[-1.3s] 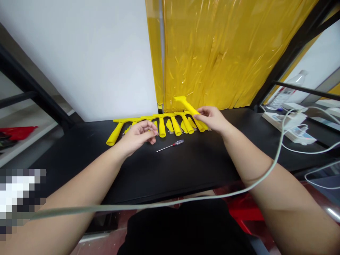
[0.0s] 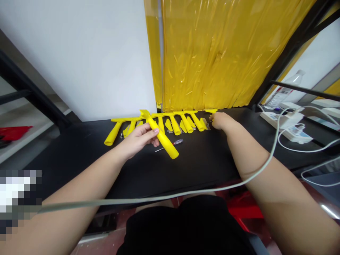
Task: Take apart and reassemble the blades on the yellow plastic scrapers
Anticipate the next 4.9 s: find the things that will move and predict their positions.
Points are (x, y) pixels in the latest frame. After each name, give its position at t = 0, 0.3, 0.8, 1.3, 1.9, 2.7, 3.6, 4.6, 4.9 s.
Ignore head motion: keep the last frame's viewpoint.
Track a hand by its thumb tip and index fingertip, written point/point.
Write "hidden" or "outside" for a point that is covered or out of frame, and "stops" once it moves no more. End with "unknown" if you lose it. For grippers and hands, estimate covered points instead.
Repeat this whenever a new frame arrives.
yellow plastic scraper handle: (159, 134) (160, 134) (159, 135) (159, 135) (159, 135) (159, 136) (152, 142) stops
metal scraper blade: hidden hidden (218, 128) (222, 134) (221, 138) (203, 163) (195, 154) stops
yellow plastic clamp plate: hidden hidden (216, 126) (220, 131) (220, 135) (200, 159) (198, 149) (199, 145) (199, 145)
left hand: (160, 131)/(159, 134) (161, 132)/(160, 134) (160, 131)/(159, 134) (160, 132)/(160, 134) (160, 132)/(160, 134) (162, 134)/(162, 135) (158, 130)/(156, 136) (163, 142)/(149, 138) (163, 142)/(150, 139)
right hand: (214, 126)/(209, 122) (216, 126)/(210, 123) (219, 126)/(210, 122) (215, 129)/(212, 128) (213, 133)/(214, 131) (191, 159)/(193, 153) (195, 149)/(192, 145) (195, 153)/(189, 145) (196, 155)/(192, 147)

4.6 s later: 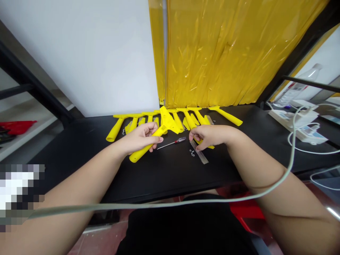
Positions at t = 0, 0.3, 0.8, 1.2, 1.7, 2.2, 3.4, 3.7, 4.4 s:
right hand: (198, 152)/(192, 143) (199, 154)/(195, 146) (198, 153)/(194, 144) (201, 159)/(193, 142) (201, 159)/(195, 142) (201, 159)/(195, 142) (202, 161)/(196, 143) (203, 160)/(197, 141) (202, 155)/(199, 136)

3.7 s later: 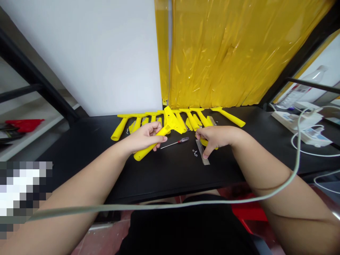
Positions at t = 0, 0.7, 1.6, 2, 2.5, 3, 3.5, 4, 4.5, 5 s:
yellow plastic scraper handle: (159, 136) (159, 137) (159, 136) (159, 137) (162, 139) stops
metal scraper blade: (202, 152) (203, 147) (201, 134) (198, 132) (187, 128) (188, 124) (189, 123) (184, 128) (183, 130) (182, 131)
left hand: (168, 139)/(156, 134) (169, 139)/(156, 135) (169, 140)/(156, 135) (169, 140)/(156, 135) (171, 143)/(164, 134) (172, 145)/(169, 135) (172, 145)/(169, 135) (172, 145)/(169, 135) (170, 145)/(170, 136) (167, 143)/(177, 130)
right hand: (205, 160)/(200, 141) (204, 155)/(202, 137) (202, 136)/(203, 123) (199, 133)/(199, 120) (186, 131)/(189, 120) (186, 125)/(187, 123) (190, 124)/(187, 124) (186, 135)/(188, 122) (184, 136)/(185, 126) (181, 137)/(183, 134)

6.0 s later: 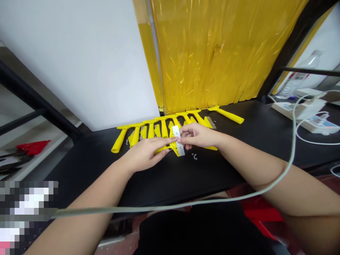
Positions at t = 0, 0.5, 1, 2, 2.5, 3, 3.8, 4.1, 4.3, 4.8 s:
yellow plastic clamp plate: (210, 147) (210, 147) (204, 140) (180, 144) (180, 144) (178, 147) stops
right hand: (176, 147)/(178, 143) (198, 146)/(200, 139) (203, 139)/(203, 137) (179, 143)/(183, 132) (180, 142)/(183, 133) (175, 147)/(180, 138) (199, 158)/(194, 154) (198, 156)/(197, 155) (199, 152)/(197, 151) (193, 153)/(192, 154)

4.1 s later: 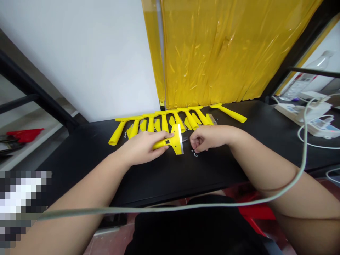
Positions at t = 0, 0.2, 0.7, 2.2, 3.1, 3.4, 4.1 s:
yellow plastic clamp plate: (177, 140) (177, 140) (178, 141) (180, 146) (178, 143) stops
right hand: (198, 153)/(197, 152) (199, 148)/(197, 148) (193, 149)/(191, 150) (177, 137)/(177, 134) (186, 139)/(185, 130) (198, 161)/(200, 156) (188, 146)/(185, 147)

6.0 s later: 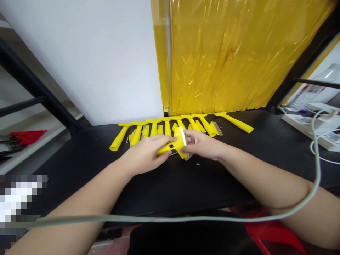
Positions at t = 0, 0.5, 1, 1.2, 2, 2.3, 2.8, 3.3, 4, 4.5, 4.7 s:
yellow plastic scraper handle: (165, 148) (170, 145) (172, 145) (172, 145) (169, 142) (157, 150) (155, 151) (157, 153) (155, 153) (150, 145) (149, 144)
metal scraper blade: (185, 142) (186, 141) (185, 141) (186, 142) (184, 137) (182, 133) (177, 124) (177, 123) (178, 126) (166, 118) (163, 117)
small red-handled screwdriver: hidden hidden hidden hidden (179, 152) (179, 152) (179, 152) (179, 152) (179, 152) (183, 150) (189, 133)
left hand: (170, 152)/(175, 141) (167, 151)/(181, 148) (166, 153)/(181, 150) (167, 152)/(180, 151) (166, 149)/(178, 148) (169, 146)/(171, 133) (169, 139)/(166, 128) (171, 140)/(170, 130) (170, 140)/(167, 130) (161, 133)/(158, 123) (159, 132)/(155, 122)
right hand: (179, 154)/(176, 143) (178, 154)/(175, 141) (179, 155)/(176, 143) (180, 146)/(182, 143) (206, 154)/(203, 152) (206, 152)/(206, 153) (188, 140)/(188, 137) (186, 137)/(184, 137) (184, 144)/(187, 133) (192, 149)/(190, 148) (195, 138)/(196, 136)

